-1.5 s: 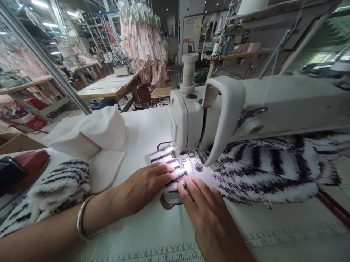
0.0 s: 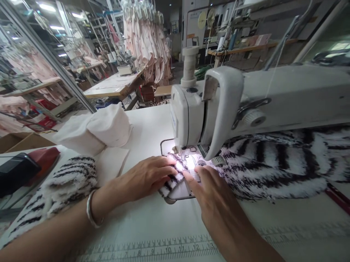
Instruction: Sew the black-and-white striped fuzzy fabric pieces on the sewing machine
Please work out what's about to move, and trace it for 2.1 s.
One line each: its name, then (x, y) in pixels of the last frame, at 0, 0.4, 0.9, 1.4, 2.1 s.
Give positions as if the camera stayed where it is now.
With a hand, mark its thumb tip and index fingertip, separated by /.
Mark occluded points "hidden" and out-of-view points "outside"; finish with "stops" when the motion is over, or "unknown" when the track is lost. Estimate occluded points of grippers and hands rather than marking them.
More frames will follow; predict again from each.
small black-and-white striped fuzzy fabric piece: (172, 177) (179, 174) (177, 170) (174, 169) (169, 154)
left hand: (168, 177)/(180, 175) (178, 178)/(185, 171) (178, 194)/(181, 191) (174, 196)/(181, 195) (179, 178)/(186, 173)
right hand: (208, 190)/(182, 172) (205, 180)/(188, 166) (223, 210)/(197, 184) (207, 217)/(182, 189) (206, 182)/(187, 170)

